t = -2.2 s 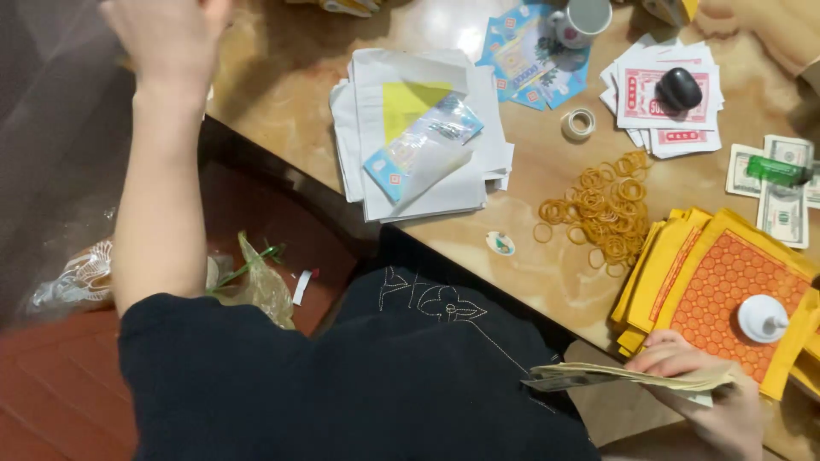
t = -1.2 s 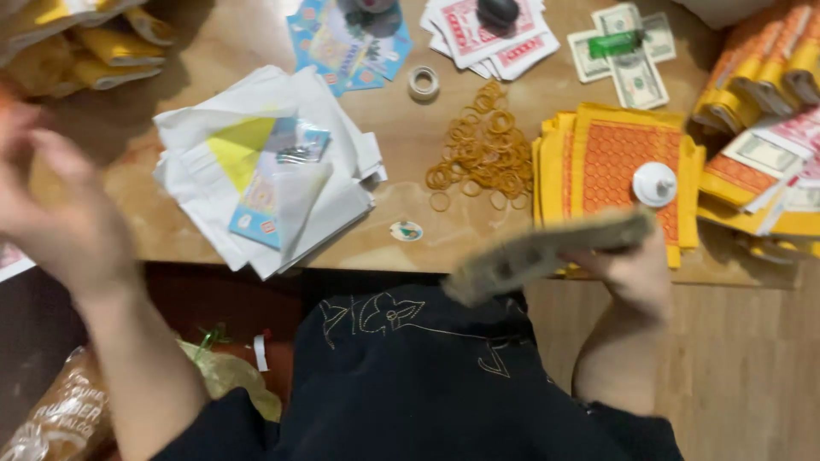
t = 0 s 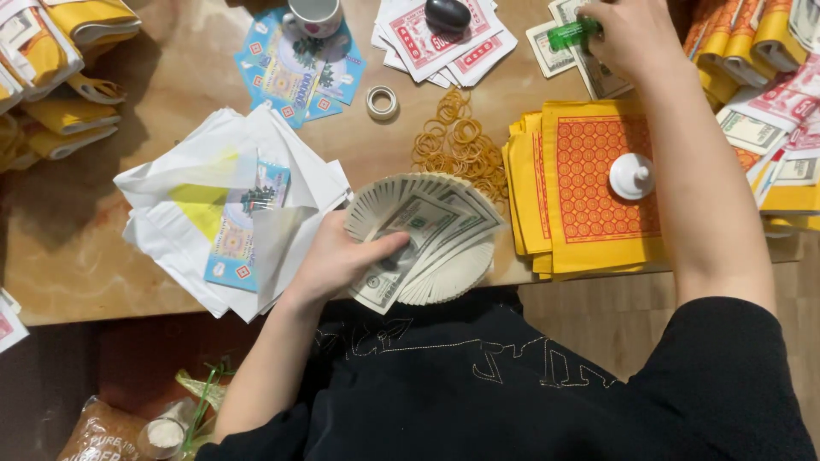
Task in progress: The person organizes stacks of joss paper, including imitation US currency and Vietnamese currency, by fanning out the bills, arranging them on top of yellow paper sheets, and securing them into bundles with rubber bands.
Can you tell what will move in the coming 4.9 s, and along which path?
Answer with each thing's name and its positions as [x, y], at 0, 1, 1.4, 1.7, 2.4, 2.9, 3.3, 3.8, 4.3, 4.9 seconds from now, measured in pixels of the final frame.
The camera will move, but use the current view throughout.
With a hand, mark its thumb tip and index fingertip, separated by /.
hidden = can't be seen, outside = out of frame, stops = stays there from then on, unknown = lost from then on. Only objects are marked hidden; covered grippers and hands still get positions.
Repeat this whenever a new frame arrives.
fanned stack of imitation dollar bills: [423, 239] [439, 276] [415, 210] [397, 186] [317, 164] [357, 201] [413, 259] [427, 230] [418, 229] [414, 234]
green lighter: [573, 33] [586, 65] [586, 65] [582, 62] [563, 46] [500, 124] [449, 188] hidden hidden hidden
small roll of clear tape: [381, 102] [383, 102] [581, 18] [564, 42] [564, 42] [564, 42] [564, 42] hidden hidden hidden
left hand: [402, 240]/[409, 218] [416, 275]/[428, 249] [392, 219]/[394, 198] [376, 201]/[377, 185] [309, 181]/[305, 162] [343, 216]/[344, 196] [408, 258]/[412, 237] [404, 241]/[393, 198] [430, 245]/[410, 216] [420, 244]/[417, 204]
right hand: [598, 35]/[587, 15] [397, 112]/[394, 86] [578, 27]/outside [590, 57]/[580, 44] [561, 73]/[564, 55] [439, 205]/[431, 188] [427, 243]/[441, 206] [455, 245]/[460, 240] [455, 242]/[450, 236] [448, 212]/[456, 188]

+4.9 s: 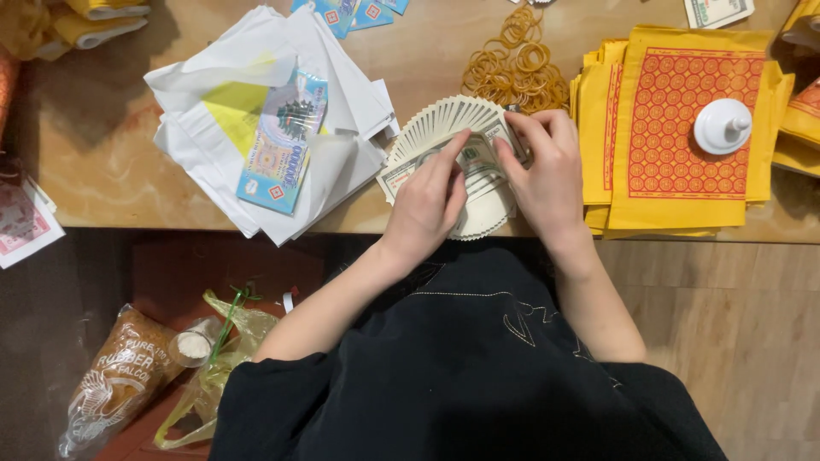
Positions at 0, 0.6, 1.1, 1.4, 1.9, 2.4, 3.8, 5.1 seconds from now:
fanned stack of imitation dollar bills: [457, 164] [456, 165] [457, 165] [457, 165] [456, 164] [455, 164] [453, 189] [453, 189]
thin stack of imitation dollar bills: hidden hidden hidden hidden hidden hidden [498, 148] [471, 116]
left hand: [461, 177]/[466, 129] [462, 179]/[467, 134] [462, 179]/[465, 132] [468, 177]/[461, 116] [469, 181]/[469, 130] [467, 184]/[480, 147] [499, 184]/[524, 147] [478, 105]/[508, 78]
right hand: [496, 145]/[509, 117] [505, 140]/[502, 112] [502, 144]/[507, 134] [496, 144]/[511, 108] [489, 174]/[494, 140] [526, 137]/[512, 102] [531, 135]/[539, 76] [469, 196]/[490, 110]

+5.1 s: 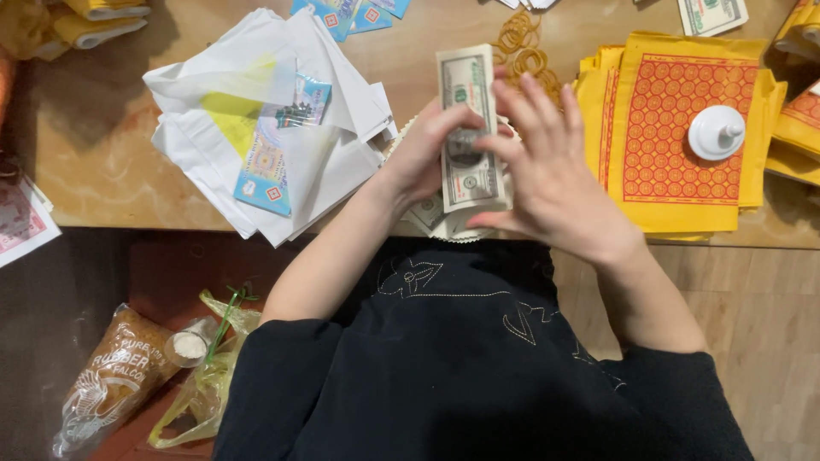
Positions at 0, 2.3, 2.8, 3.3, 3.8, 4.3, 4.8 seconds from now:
fanned stack of imitation dollar bills: [446, 215] [446, 215] [455, 165] [451, 167] stops
thin stack of imitation dollar bills: [469, 128] outside outside stops
left hand: [476, 118]/[504, 92] outside [485, 196]/[476, 195] [466, 206]/[472, 194] stops
right hand: [466, 206]/[487, 123] outside [567, 49]/[565, 37] [517, 121]/[484, 100] [506, 125]/[469, 96] [494, 127]/[462, 98] [477, 143]/[469, 107]

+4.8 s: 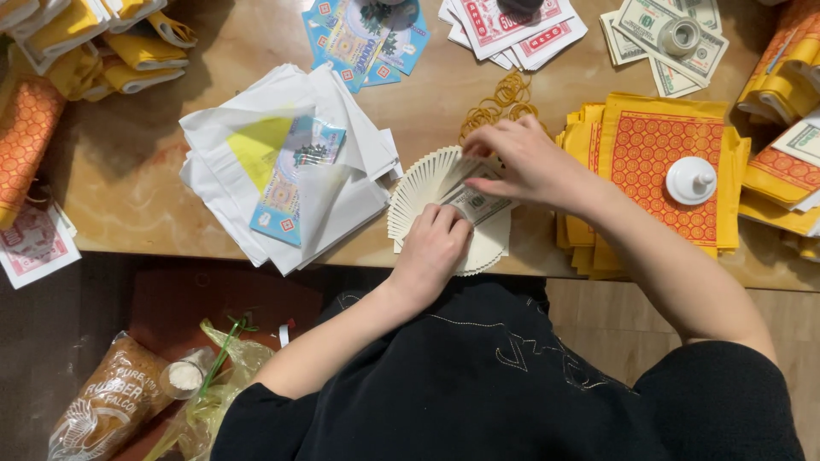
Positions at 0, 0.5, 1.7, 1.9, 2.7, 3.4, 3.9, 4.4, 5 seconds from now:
fanned stack of imitation dollar bills: [448, 209] [463, 229] [458, 240] stops
thin stack of imitation dollar bills: hidden hidden [475, 170] [478, 177] [464, 172] [469, 162] [471, 171] [470, 181] [437, 146]
left hand: [462, 240]/[465, 229] [471, 172]/[467, 156] [483, 183]/[499, 186] [490, 190]/[504, 188] [482, 167]/[490, 161] [445, 141]/[471, 154] [472, 166]/[495, 156] [480, 186]/[496, 167] [451, 149]/[465, 117]
right hand: [475, 185]/[468, 153] [485, 181]/[465, 130] [513, 152]/[511, 101] [509, 155]/[495, 101] [494, 148]/[496, 147] [510, 136]/[508, 139] [500, 132]/[501, 120] [500, 145]/[478, 95] [455, 210]/[470, 168]

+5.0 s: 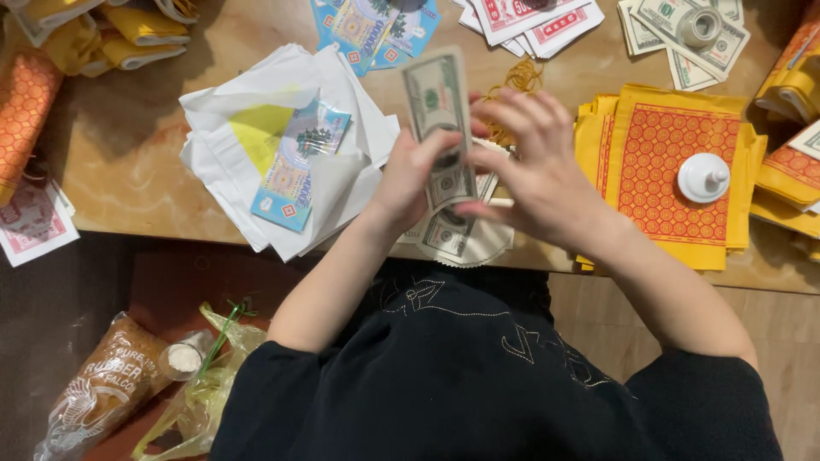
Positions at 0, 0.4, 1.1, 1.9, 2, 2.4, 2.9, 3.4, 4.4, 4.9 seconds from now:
fanned stack of imitation dollar bills: [461, 233] [461, 233] [461, 233] [461, 233] [461, 233] [449, 198] [442, 201] [427, 200] [437, 209] [467, 203]
small roll of clear tape: [700, 27] [700, 27] [714, 36] [712, 35] [706, 35] [703, 13] stops
thin stack of imitation dollar bills: [442, 131] [490, 151] [661, 36] [682, 24] stops
left hand: [456, 134]/[472, 100] [491, 154]/[507, 133] [662, 14]/[664, 4] unknown
right hand: [460, 198]/[477, 155] [525, 119]/[534, 89] [691, 52]/[723, 43] [703, 48]/[724, 38] [697, 47]/[715, 39] [545, 113]/[544, 99] [433, 198]/[428, 158] [428, 214]/[422, 179] [408, 214]/[408, 185] [437, 193]/[438, 172]

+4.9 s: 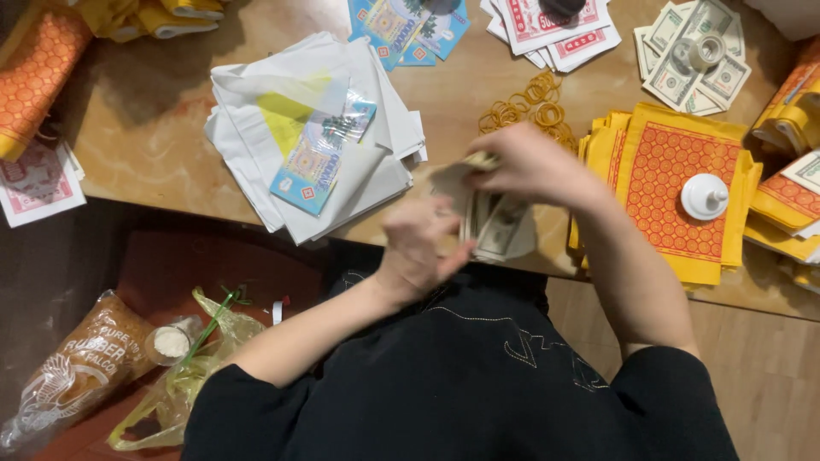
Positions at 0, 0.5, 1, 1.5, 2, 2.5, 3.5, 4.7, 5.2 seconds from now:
fanned stack of imitation dollar bills: [484, 207] [492, 158] [506, 118] [543, 160] [551, 157] [547, 160] [539, 166] [540, 173] [538, 180]
left hand: [472, 246]/[457, 209] [504, 172]/[496, 153] [484, 143]/[486, 129] [474, 130]/[491, 151] [493, 125]/[503, 137] [490, 129]/[491, 103] [492, 131]/[487, 111] [487, 138]/[489, 131] [485, 150]/[483, 145]
right hand: [468, 187]/[468, 169] [494, 126]/[493, 105] [600, 167]/[627, 93] [556, 172]/[557, 137] [562, 172]/[563, 138] [558, 176]/[558, 140] [553, 183]/[553, 144] [544, 190]/[546, 149] [543, 199]/[547, 161]

